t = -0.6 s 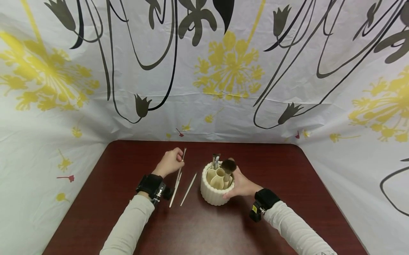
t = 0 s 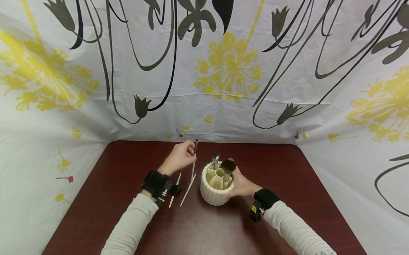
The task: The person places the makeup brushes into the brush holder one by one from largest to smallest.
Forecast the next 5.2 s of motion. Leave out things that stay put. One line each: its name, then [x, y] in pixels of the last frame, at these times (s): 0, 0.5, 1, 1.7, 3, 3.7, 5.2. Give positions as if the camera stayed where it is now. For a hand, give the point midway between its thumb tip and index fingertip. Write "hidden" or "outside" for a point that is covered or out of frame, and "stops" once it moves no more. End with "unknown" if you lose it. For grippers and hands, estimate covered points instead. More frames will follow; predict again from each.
thin dark-tipped makeup brush: [194, 159] [202, 155] [206, 158] [207, 165] [207, 169] stops
left hand: [197, 153] [203, 151] [207, 153] [207, 159] [208, 165] [196, 162] [179, 180]

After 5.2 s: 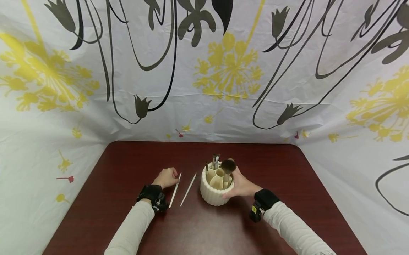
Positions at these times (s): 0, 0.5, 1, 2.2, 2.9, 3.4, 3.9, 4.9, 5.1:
white-handled makeup brush: [175, 189] [175, 189] [175, 188] [183, 170] [188, 164] [198, 160] [203, 160] [207, 166] [207, 167]
left hand: [179, 180] [180, 183] [179, 184] [186, 164] [191, 157] [199, 155] [203, 155] [207, 162] [207, 164]

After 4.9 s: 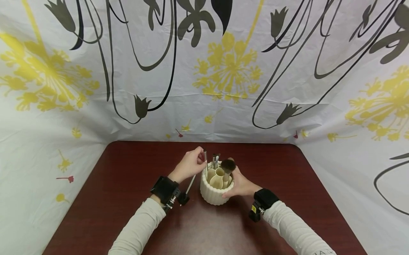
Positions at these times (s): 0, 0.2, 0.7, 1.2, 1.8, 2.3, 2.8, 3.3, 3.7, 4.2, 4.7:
left hand: [207, 161] [207, 163] [206, 166] [203, 165] [197, 166] [194, 173] [191, 180] [192, 185] stops

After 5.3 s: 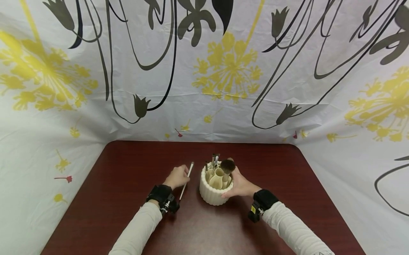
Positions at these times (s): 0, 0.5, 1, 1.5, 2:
slim white makeup brush: [187, 181] [192, 172] [195, 163] [200, 155] [204, 159]
left hand: [190, 177] [195, 168] [196, 161] [201, 155] [205, 159]

